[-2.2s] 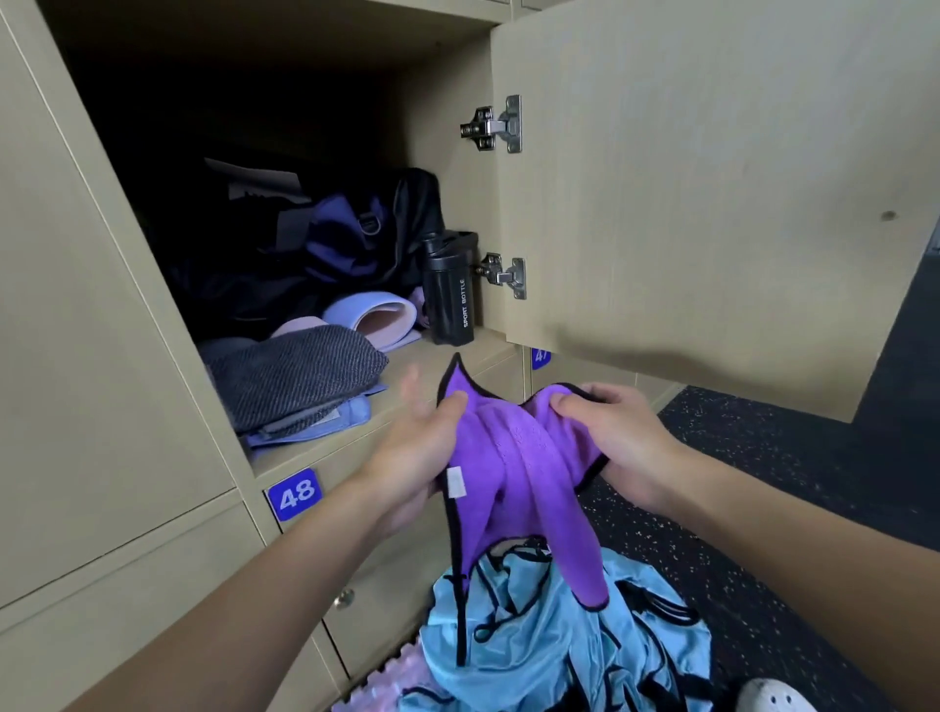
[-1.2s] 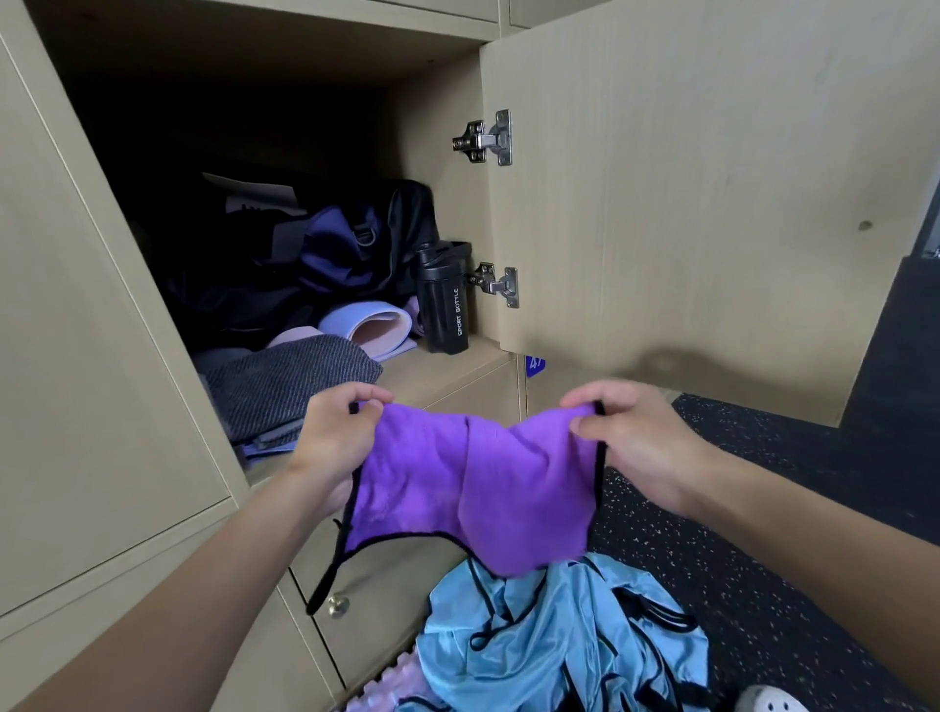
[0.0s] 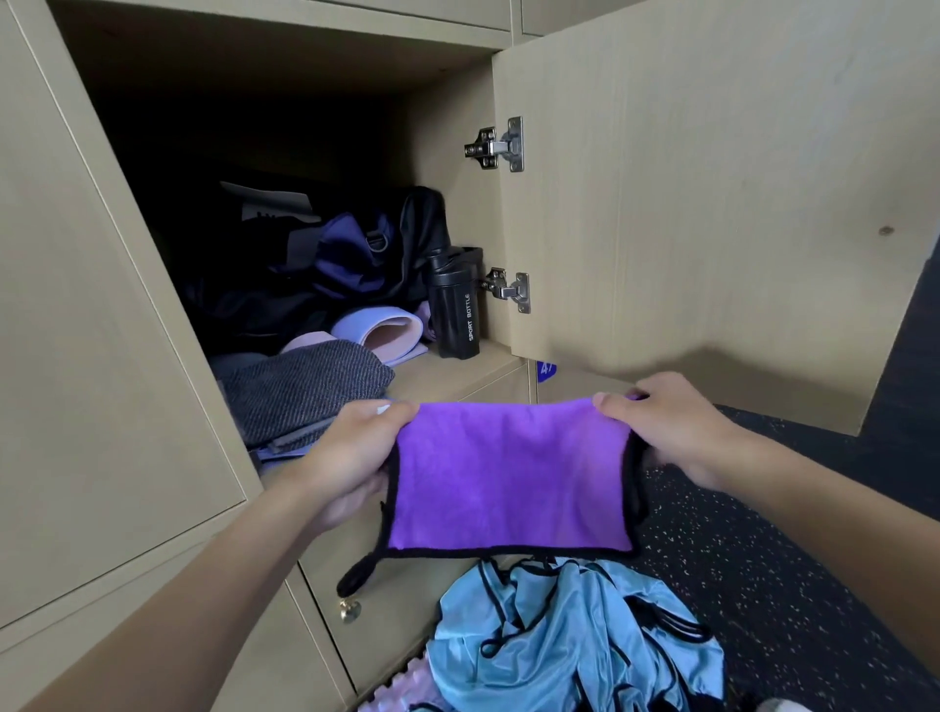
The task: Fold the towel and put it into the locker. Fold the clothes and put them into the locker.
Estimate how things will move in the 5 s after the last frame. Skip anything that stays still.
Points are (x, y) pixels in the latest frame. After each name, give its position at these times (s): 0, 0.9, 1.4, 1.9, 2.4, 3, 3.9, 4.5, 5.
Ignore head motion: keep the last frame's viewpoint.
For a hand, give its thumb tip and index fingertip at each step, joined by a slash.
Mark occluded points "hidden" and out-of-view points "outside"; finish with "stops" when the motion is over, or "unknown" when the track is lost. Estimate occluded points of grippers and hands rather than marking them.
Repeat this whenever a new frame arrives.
purple towel with black trim: (511, 479) (469, 439) (373, 374) (299, 367) (301, 374) (291, 366) stops
light blue sports vest with black trim: (502, 620) (502, 620) (502, 620) (502, 620) (502, 620) (502, 620) (502, 620) (504, 582) hidden
left hand: (420, 407)/(418, 428) (413, 382)/(417, 365) (328, 375)/(319, 346) (296, 371)/(274, 352) (305, 378)/(283, 353) (374, 381)/(359, 370) (502, 662)/(492, 636) (486, 528)/(492, 529) (467, 407)/(458, 416)
right hand: (594, 398)/(614, 419) (492, 432)/(512, 366) (393, 359)/(387, 331) (309, 362)/(306, 336) (325, 386)/(314, 345) (406, 420)/(401, 392) (528, 658)/(521, 609) (496, 548)/(518, 553) (487, 461)/(507, 462)

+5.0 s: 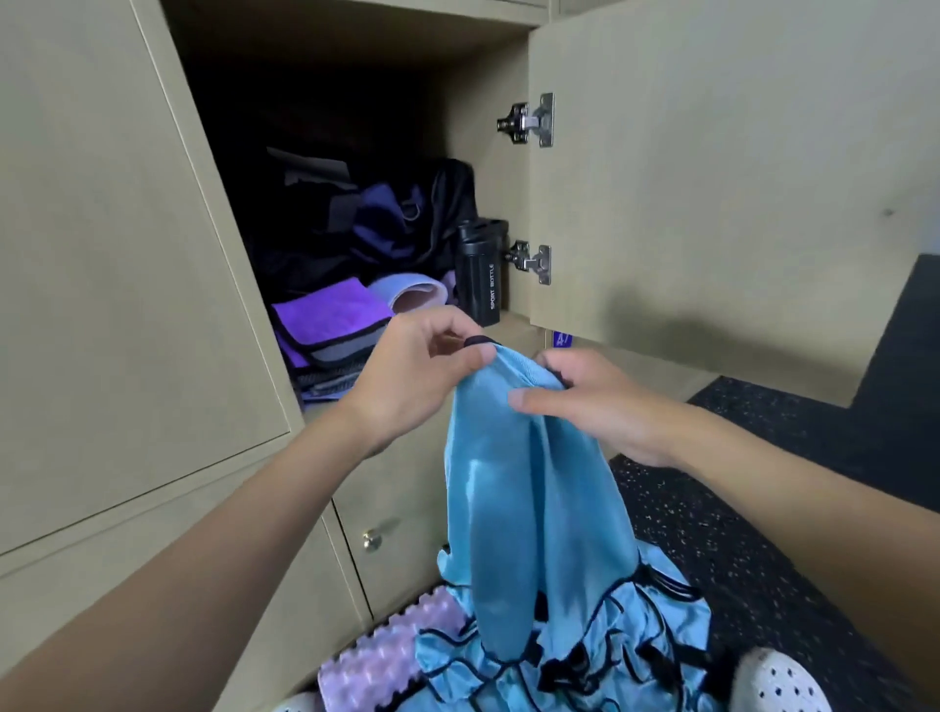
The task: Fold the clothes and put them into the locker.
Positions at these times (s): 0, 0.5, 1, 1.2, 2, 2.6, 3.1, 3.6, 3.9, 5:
light blue sports vest with black trim: (529, 506) (519, 559) (564, 536) (561, 554) (506, 515) (515, 522) (515, 544) (524, 537) (570, 553) (523, 573)
left hand: (490, 351)/(482, 358) (425, 384)/(438, 377) (527, 436)/(520, 450) (530, 425)/(508, 445) (473, 353)/(479, 330) (512, 468)/(487, 467) (493, 361)/(469, 387) (472, 389)/(453, 365) (537, 464)/(527, 455) (518, 439)/(513, 415)
right hand: (505, 399)/(522, 402) (532, 395)/(538, 409) (540, 353)/(549, 362) (585, 353)/(586, 368) (506, 410)/(577, 343) (588, 360)/(580, 358) (497, 456)/(516, 431) (524, 387)/(546, 414) (530, 354)/(542, 394) (527, 375)/(521, 394)

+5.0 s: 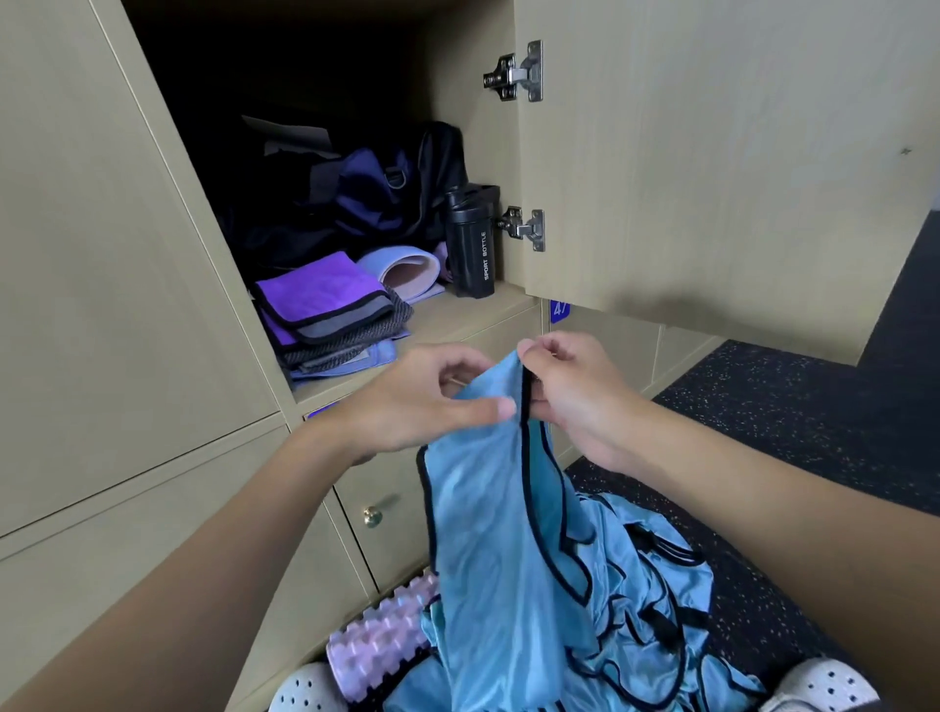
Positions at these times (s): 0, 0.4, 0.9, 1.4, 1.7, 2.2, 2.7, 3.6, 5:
light blue sports vest with black trim: (499, 543) (483, 537) (497, 529) (506, 532) (490, 531) (524, 548) (466, 504) (467, 533) (466, 549)
left hand: (509, 409)/(504, 384) (473, 350)/(470, 341) (478, 374)/(479, 373) (505, 355)/(502, 360) (465, 291)/(443, 332) (490, 418)/(479, 368) (416, 343)/(400, 342) (441, 380)/(458, 386) (515, 388)/(515, 359)
right hand: (518, 342)/(513, 362) (483, 403)/(482, 373) (497, 366)/(490, 341) (507, 340)/(502, 356) (459, 415)/(465, 419) (496, 420)/(497, 429) (569, 399)/(564, 394) (527, 369)/(537, 382) (513, 366)/(506, 373)

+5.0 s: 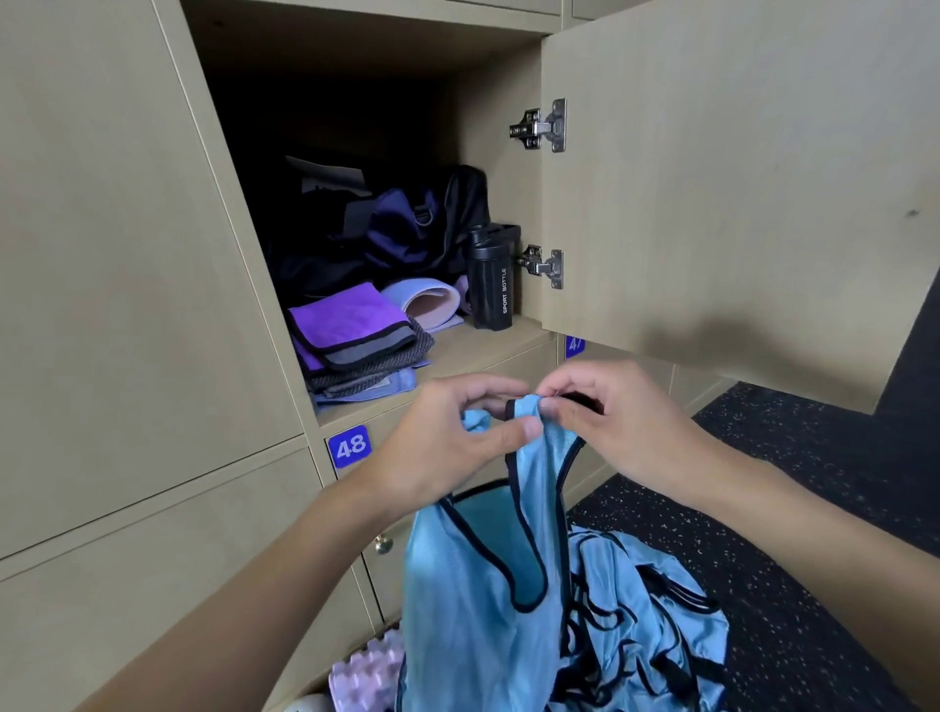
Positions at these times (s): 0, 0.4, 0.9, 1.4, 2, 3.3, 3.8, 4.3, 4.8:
light blue sports vest with black trim: (485, 580) (481, 571) (484, 570) (474, 574) (489, 577) (523, 466) (562, 474) (577, 491) (513, 530)
left hand: (537, 424)/(537, 395) (494, 390)/(494, 402) (481, 381)/(473, 397) (494, 381)/(497, 390) (476, 370)/(487, 337) (458, 309)/(468, 324) (461, 287)/(485, 284) (507, 356)/(503, 331) (527, 447)/(471, 345)
right hand: (535, 402)/(528, 409) (551, 401)/(569, 417) (557, 371)/(550, 398) (537, 375)/(523, 403) (527, 406)/(519, 421) (525, 301)/(541, 313) (537, 269)/(585, 280) (544, 276)/(588, 245) (527, 391)/(554, 319)

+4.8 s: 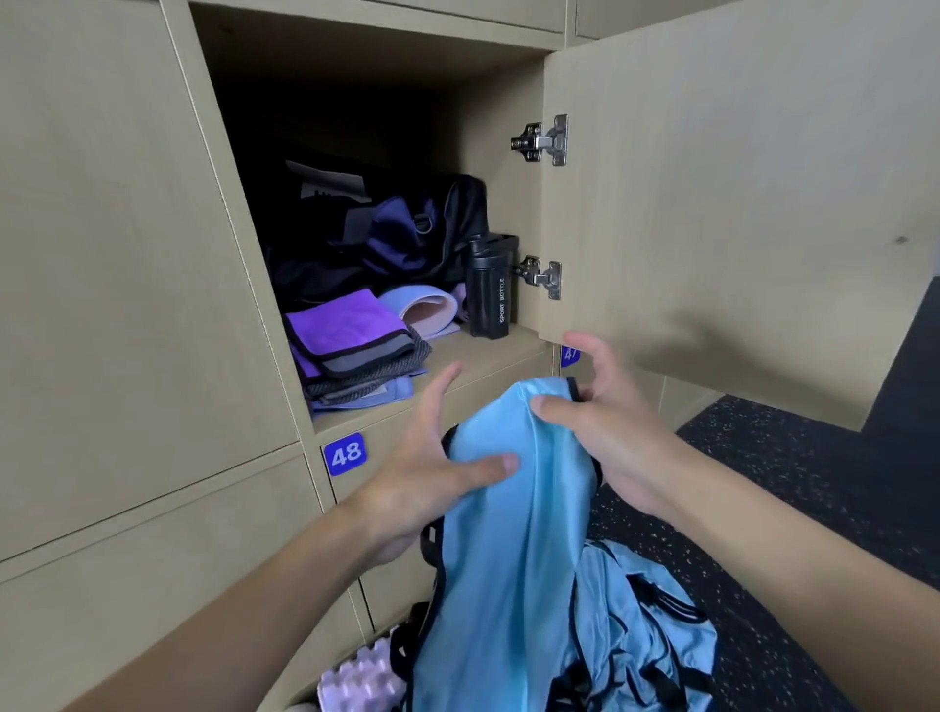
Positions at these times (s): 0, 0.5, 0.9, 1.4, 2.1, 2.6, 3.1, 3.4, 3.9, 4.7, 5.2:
light blue sports vest with black trim: (511, 543) (542, 549) (546, 560) (546, 529) (502, 526) (583, 539) (523, 533) (543, 522) (558, 553) (541, 530) (568, 538)
left hand: (527, 460)/(472, 357) (524, 460)/(494, 376) (499, 415)/(470, 378) (508, 476)/(512, 424) (470, 420)/(465, 436) (487, 462)/(486, 468) (466, 385)/(478, 392) (513, 436)/(494, 449) (470, 427)/(419, 369) (474, 479)/(466, 488) (477, 465)/(485, 478)
right hand: (526, 405)/(554, 333) (547, 435)/(575, 352) (537, 444)/(585, 360) (589, 405)/(560, 400) (522, 488)/(520, 414) (563, 416)/(568, 430) (558, 444)/(538, 408) (558, 416)/(557, 397) (570, 449)/(604, 351) (570, 494)/(586, 478) (576, 421)/(591, 404)

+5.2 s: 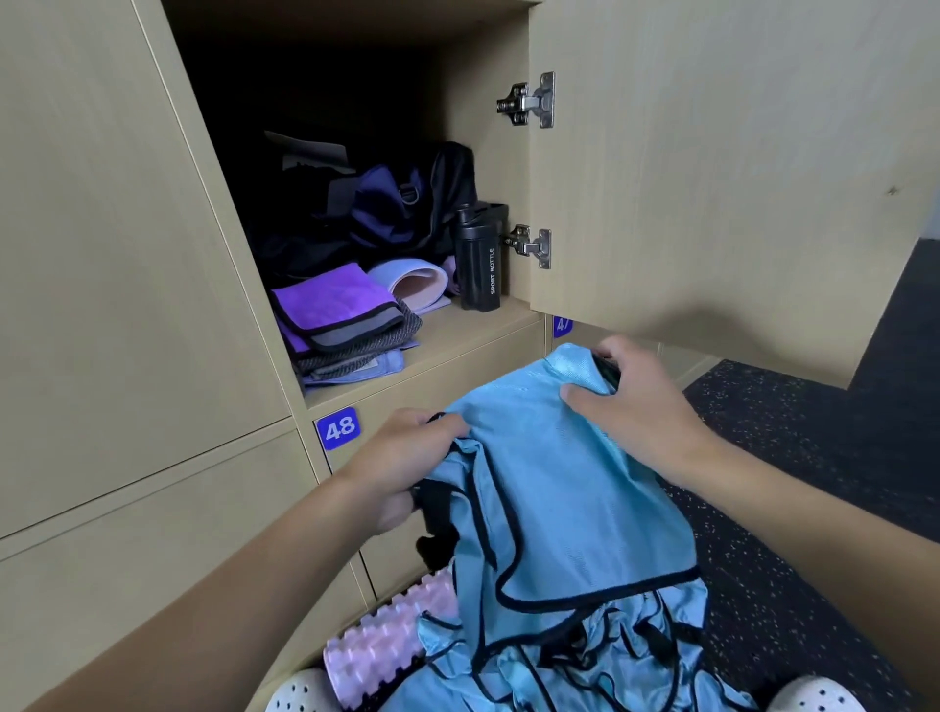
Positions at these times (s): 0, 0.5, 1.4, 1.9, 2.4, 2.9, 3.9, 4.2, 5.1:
light blue sports vest with black trim: (558, 499) (489, 441) (478, 358) (459, 294) (436, 305) (434, 296) (448, 290) (439, 301) hidden
left hand: (468, 432)/(476, 444) (486, 383)/(492, 398) (488, 348)/(468, 330) (464, 297)/(446, 283) (438, 317)/(420, 285) (438, 317)/(429, 286) (453, 325)/(438, 313) (509, 438)/(505, 422) (569, 638)/(562, 617)
right hand: (565, 385)/(580, 368) (482, 474)/(458, 421) (489, 333)/(490, 340) (468, 299)/(477, 282) (444, 303)/(447, 289) (437, 323)/(447, 292) (472, 347)/(473, 319) (538, 436)/(533, 420) (590, 621)/(598, 632)

